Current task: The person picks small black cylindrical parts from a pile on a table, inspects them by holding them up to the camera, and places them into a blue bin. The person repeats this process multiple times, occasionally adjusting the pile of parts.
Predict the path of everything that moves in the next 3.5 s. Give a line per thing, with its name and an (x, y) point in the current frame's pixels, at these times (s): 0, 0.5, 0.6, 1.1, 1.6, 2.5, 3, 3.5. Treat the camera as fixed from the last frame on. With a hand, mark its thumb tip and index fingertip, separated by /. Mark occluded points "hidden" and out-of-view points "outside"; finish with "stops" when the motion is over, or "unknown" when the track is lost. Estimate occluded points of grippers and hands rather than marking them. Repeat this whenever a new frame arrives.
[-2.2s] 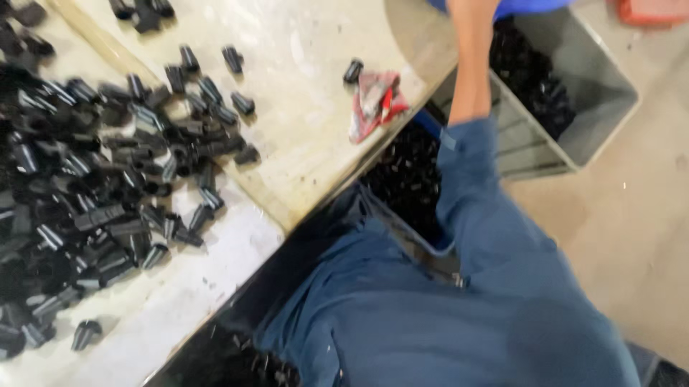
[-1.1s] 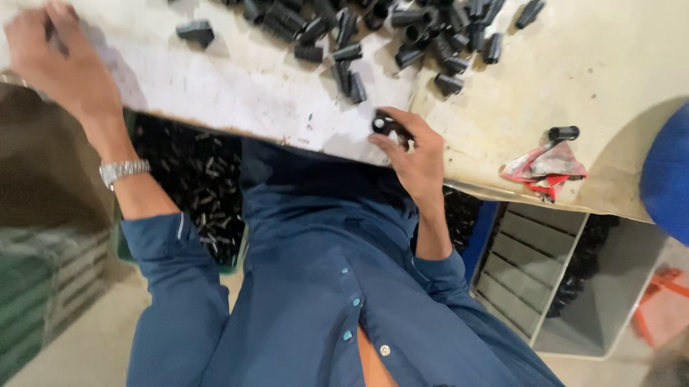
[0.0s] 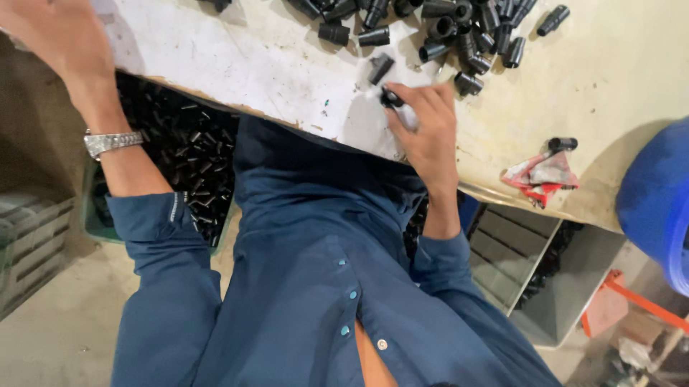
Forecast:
black cylindrical part: (391, 98) (403, 113) (402, 108) hidden hidden hidden hidden hidden
black cylindrical part: (380, 69) (380, 69) (380, 69) (434, 113) (458, 144) (530, 159) hidden hidden
left hand: outside/(54, 1) outside outside outside outside outside unknown
right hand: (390, 113)/(392, 85) (395, 125)/(415, 101) (383, 127)/(401, 103) (424, 125)/(431, 98) (420, 148)/(439, 122) (473, 149)/(509, 132) unknown

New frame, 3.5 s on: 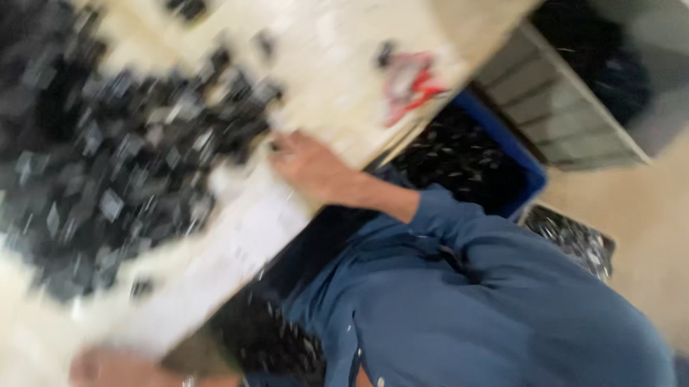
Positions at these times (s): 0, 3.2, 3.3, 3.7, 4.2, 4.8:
black cylindrical part: (214, 217) (214, 217) (214, 217) (214, 217) (261, 210) (276, 201)
right hand: (289, 169)/(276, 157) (207, 313)/(179, 303) (199, 318)/(173, 306) (192, 255)/(166, 245) (220, 259)/(204, 239) (227, 255)/(208, 234)

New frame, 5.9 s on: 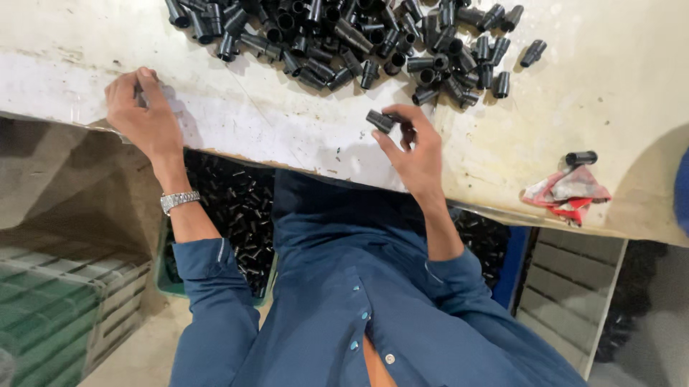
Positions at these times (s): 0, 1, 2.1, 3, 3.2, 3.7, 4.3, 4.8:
black cylindrical part: (380, 120) (403, 150) hidden hidden hidden hidden hidden hidden
black cylindrical part: (424, 95) (424, 95) (413, 109) hidden hidden hidden hidden hidden
right hand: (376, 135)/(386, 112) (398, 165)/(413, 139) (416, 123)/(418, 103) (399, 115)/(409, 100) (416, 87)/(439, 63) (385, 148)/(404, 124) (369, 126)/(381, 104) (398, 114)/(407, 92)

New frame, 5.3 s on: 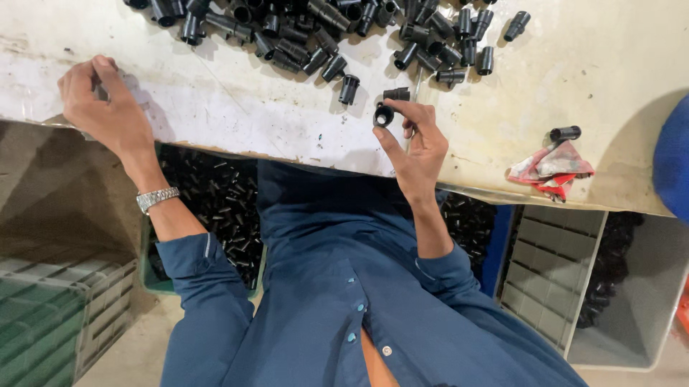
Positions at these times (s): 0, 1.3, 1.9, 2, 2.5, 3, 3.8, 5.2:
black cylindrical part: (396, 95) (474, 129) hidden hidden hidden hidden hidden hidden
black cylindrical part: hidden hidden (456, 80) (456, 80) (433, 131) (405, 144) (418, 174) (498, 235)
left hand: (98, 64)/(110, 64) (105, 64)/(103, 66) (94, 69)/(98, 66) (97, 67)/(102, 65) (91, 64)/(97, 64) stops
right hand: (374, 133)/(390, 104) (476, 140)/(486, 123) (465, 119)/(476, 100) (453, 106)/(462, 79) (414, 142)/(442, 121) (387, 148)/(414, 122) (384, 189)/(437, 160) (489, 223)/(489, 213)

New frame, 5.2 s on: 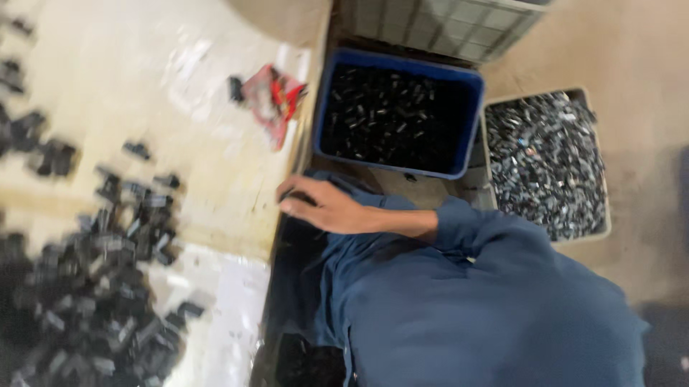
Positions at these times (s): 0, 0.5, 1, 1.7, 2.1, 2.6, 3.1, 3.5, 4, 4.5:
black cylindrical part: (298, 197) (251, 166) hidden hidden hidden hidden hidden hidden hidden hidden
pile of black cylindrical parts: (81, 306) (81, 306) (81, 306) (80, 342) (56, 346) (56, 348) (56, 348) (56, 348) (62, 330) hidden
right hand: (285, 208)/(279, 201) (250, 180)/(245, 166) unknown

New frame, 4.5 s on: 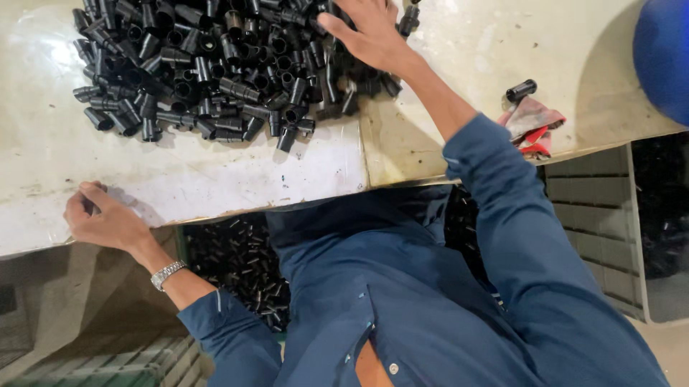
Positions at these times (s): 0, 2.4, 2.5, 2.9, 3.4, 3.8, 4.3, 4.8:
black cylindrical part: hidden hidden hidden (369, 95) (384, 130) (366, 152) (349, 144) hidden
left hand: (82, 185)/(93, 185) (71, 172)/(78, 174) (63, 197)/(72, 198) (77, 189)/(89, 192) (76, 191)/(90, 193) (77, 189)/(90, 188) (81, 190)/(92, 197) unknown

